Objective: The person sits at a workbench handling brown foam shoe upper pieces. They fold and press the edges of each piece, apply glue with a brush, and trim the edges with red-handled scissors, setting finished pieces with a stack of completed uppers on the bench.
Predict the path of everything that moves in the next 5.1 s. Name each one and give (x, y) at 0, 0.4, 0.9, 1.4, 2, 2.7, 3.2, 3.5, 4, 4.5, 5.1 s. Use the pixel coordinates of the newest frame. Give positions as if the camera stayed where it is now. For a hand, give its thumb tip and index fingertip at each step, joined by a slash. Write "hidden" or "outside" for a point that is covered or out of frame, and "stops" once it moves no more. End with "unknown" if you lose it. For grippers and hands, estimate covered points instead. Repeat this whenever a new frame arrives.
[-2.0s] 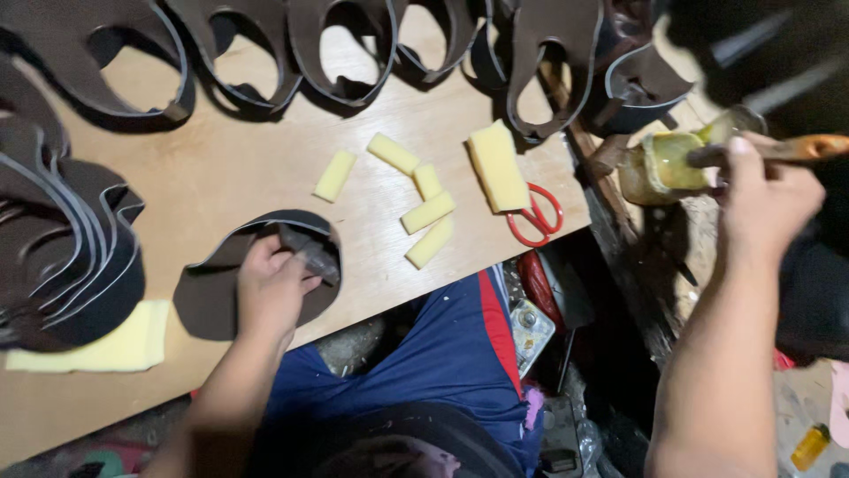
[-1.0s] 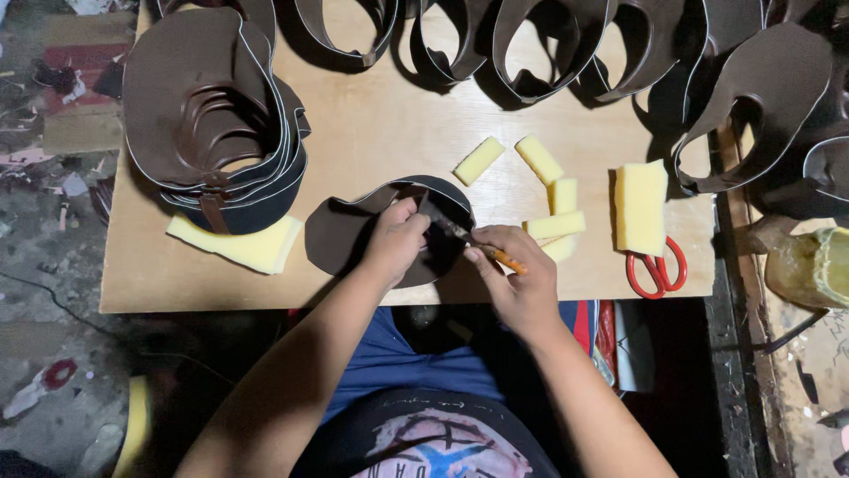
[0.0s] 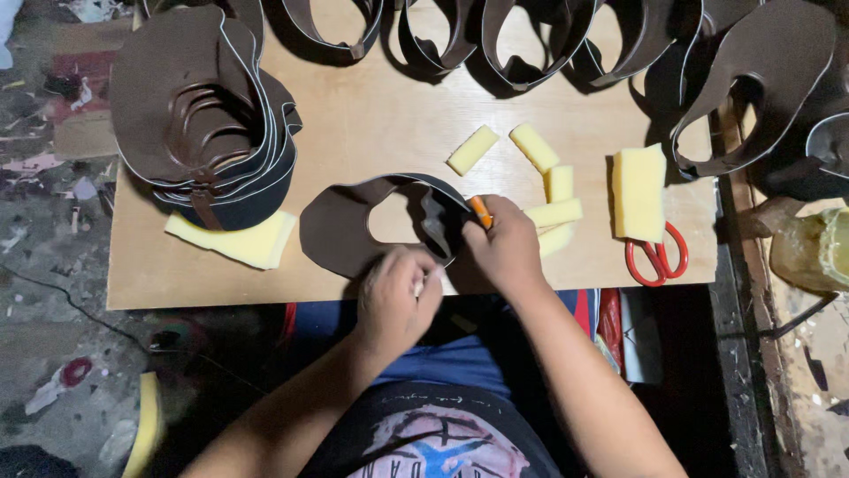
brown shoe upper: (378, 226) (360, 235) (406, 180) (358, 173) (370, 175) (380, 182) (381, 183) (434, 160) (425, 168) (369, 184) (349, 185)
orange-handled glue brush: (478, 210) (475, 268) outside outside (526, 291) (432, 260) (441, 269) (451, 271) (443, 286) (440, 276) (442, 275)
left hand: (439, 274)/(429, 267) (436, 277)/(402, 238) (395, 253)/(388, 232) (373, 228)/(374, 217) (386, 230)/(388, 215) (393, 238)/(399, 219) (396, 238)/(400, 221) (407, 246)/(390, 224) (409, 246)/(394, 237) (386, 238)/(393, 226) (385, 237)/(391, 232)
right hand: (466, 221)/(476, 199) (456, 279)/(464, 275) (820, 266)/(829, 256) outside (522, 303)/(523, 285) (443, 269)/(445, 259) (450, 277)/(451, 271) (468, 275)/(470, 265) (443, 288)/(445, 272) (441, 276)/(442, 269) (451, 277)/(447, 269)

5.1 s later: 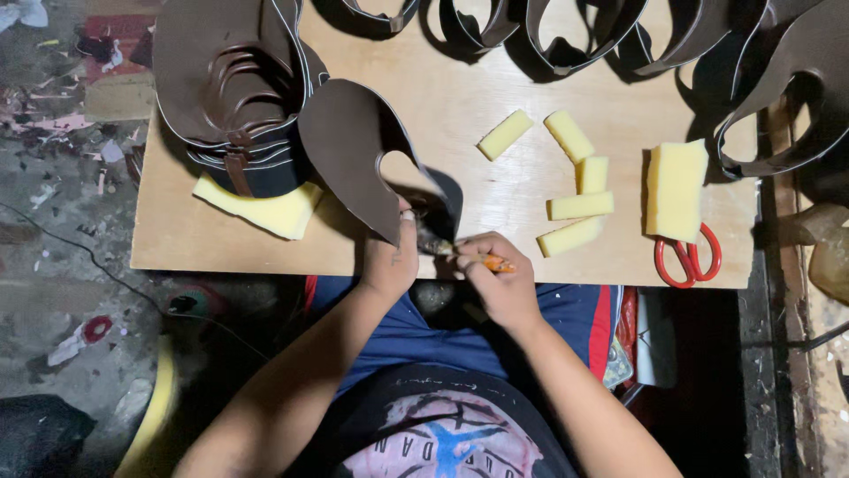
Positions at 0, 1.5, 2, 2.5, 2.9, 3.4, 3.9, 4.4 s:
brown shoe upper: (375, 162) (394, 168) (374, 178) (355, 194) (375, 204) (370, 220) (389, 225) (391, 225)
orange-handled glue brush: (471, 256) (767, 233) outside outside outside outside hidden hidden
small yellow foam strip: (581, 204) (581, 204) (581, 204) (578, 205) (583, 204) (452, 212) (461, 190) (448, 180)
left hand: (407, 217)/(413, 214) (396, 227)/(383, 215) (390, 233)/(379, 221) (441, 242)/(408, 215) (460, 293)/(465, 284) (436, 202)/(440, 186) (459, 197)/(449, 202) (454, 193)/(448, 180)
right hand: (471, 263)/(467, 255) (796, 230)/(778, 234) outside (592, 227)/(591, 200) (577, 223)/(597, 214) (464, 220)/(471, 218) (476, 205)/(487, 199) (466, 189)/(491, 168)

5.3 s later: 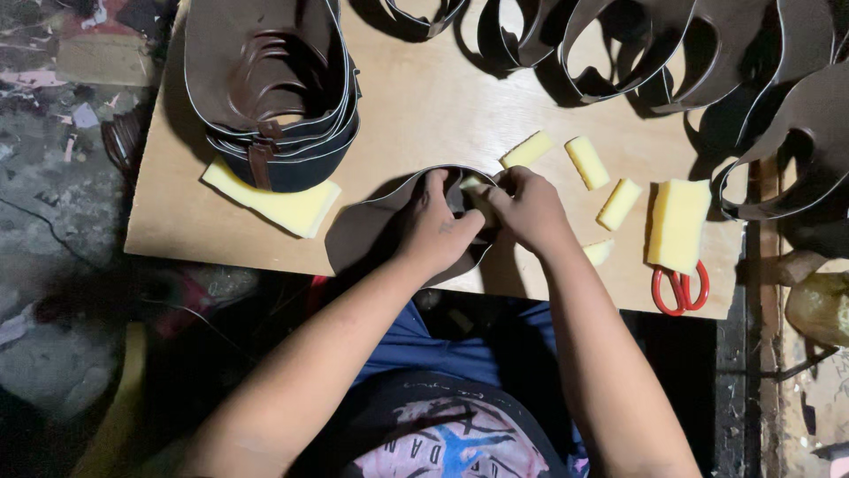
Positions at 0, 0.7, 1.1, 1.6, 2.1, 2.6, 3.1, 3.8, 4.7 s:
brown shoe upper: (398, 228) (399, 223) (405, 225) (410, 233) (418, 237) (419, 238) (417, 239) (544, 242) (379, 277)
small yellow foam strip: (475, 190) hidden hidden (491, 204) (498, 209) (488, 203) (488, 210) hidden hidden
left hand: (471, 209)/(446, 171) (460, 213)/(453, 172) (471, 214)/(470, 168) (475, 221)/(459, 180) (481, 231)/(484, 196) (478, 233)/(470, 188) (482, 239)/(478, 187) (437, 233)/(444, 220) (428, 255)/(444, 237)
right hand: (483, 195)/(500, 189) (477, 191)/(471, 181) (479, 187)/(475, 179) (508, 226)/(518, 210) (492, 215)/(512, 191) (488, 214)/(505, 206) (493, 219)/(503, 214) (479, 234)/(474, 222) (447, 252)/(449, 241)

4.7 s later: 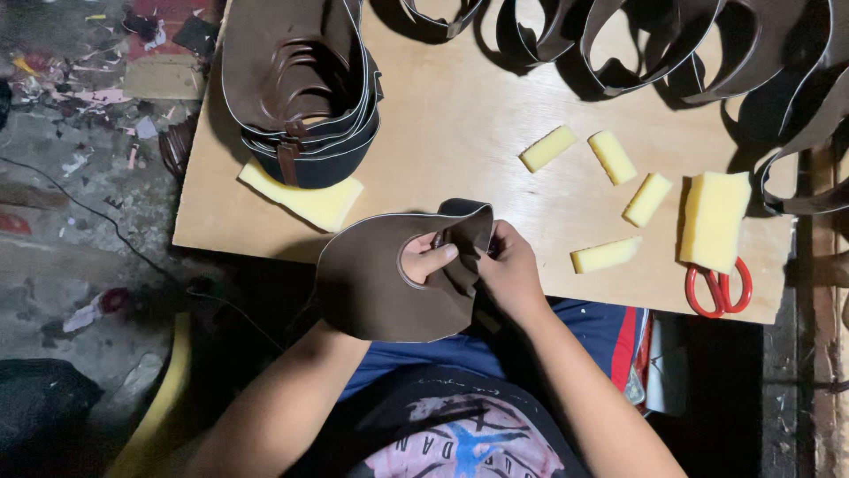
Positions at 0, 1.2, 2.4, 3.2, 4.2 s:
brown shoe upper: (402, 272) (377, 293) (408, 259) (393, 305) (390, 307)
left hand: (449, 251)/(465, 234) (445, 256)/(460, 237) (447, 261)/(454, 244) (414, 226)/(427, 219) (404, 229)/(412, 214)
right hand: (469, 249)/(471, 238) (443, 258)/(456, 240) (470, 232)/(470, 227) (437, 270)/(449, 235) (428, 265)/(443, 237)

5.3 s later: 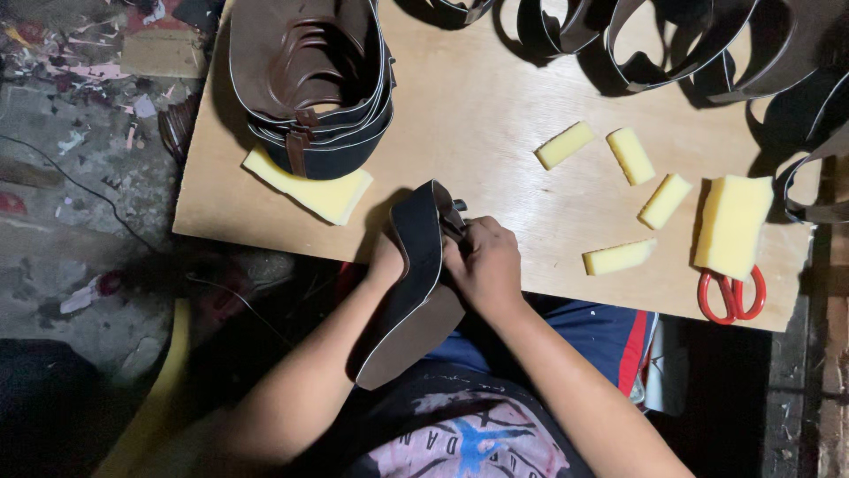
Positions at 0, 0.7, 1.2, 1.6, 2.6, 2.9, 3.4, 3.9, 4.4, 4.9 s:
brown shoe upper: (411, 285) (412, 296) (413, 294) (421, 292) (421, 281) (424, 273) (433, 284) (464, 292) (439, 280) (411, 229)
left hand: (429, 215)/(433, 211) (435, 224)/(431, 207) (438, 226)/(433, 207) (435, 217)/(428, 201) (441, 218)/(437, 203) (447, 219)/(445, 202) (453, 225)/(450, 213) (445, 224)/(442, 201) (447, 220)/(452, 200) (451, 230)/(460, 207)
right hand: (444, 242)/(462, 242) (449, 259)/(450, 249) (448, 254)/(453, 246) (442, 245)/(461, 236) (458, 232)/(458, 229) (464, 241)/(465, 229) (464, 246)/(474, 237) (467, 237)/(485, 227) (465, 245)/(480, 237) (474, 222)/(474, 215)

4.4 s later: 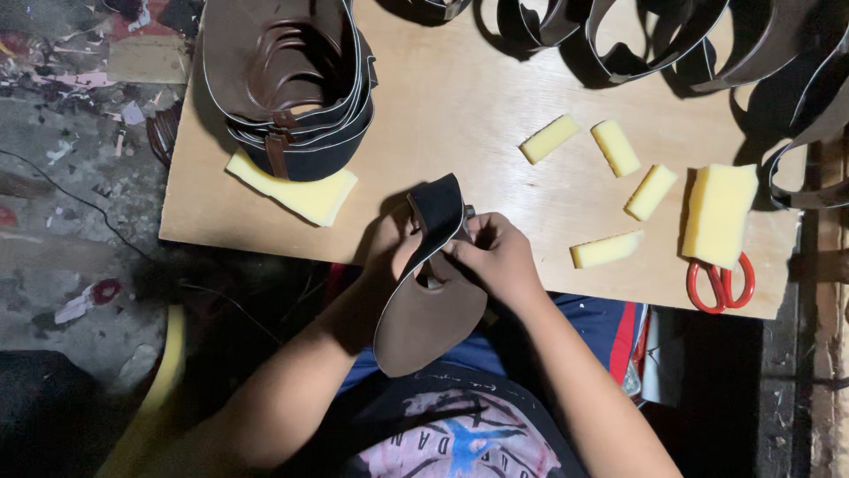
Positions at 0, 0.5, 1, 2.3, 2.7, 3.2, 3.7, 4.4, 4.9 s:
brown shoe upper: (431, 279) (401, 228) (424, 236) (446, 319) (433, 330) (438, 332) (440, 324) (454, 327) (420, 295)
left hand: (437, 218)/(442, 198) (440, 228)/(449, 204) (450, 241)/(459, 216) (439, 253)/(437, 257) (437, 254)/(440, 259) (441, 252)/(444, 254) (445, 251)/(450, 252) (455, 262)/(465, 255) (464, 291)/(464, 259)
right hand: (456, 243)/(470, 234) (464, 220)/(464, 213) (463, 217)/(464, 217) (467, 268)/(482, 244) (460, 271)/(474, 254) (464, 267)/(471, 252) (463, 276)/(466, 259) (475, 282)/(480, 267) (495, 267)/(500, 248)

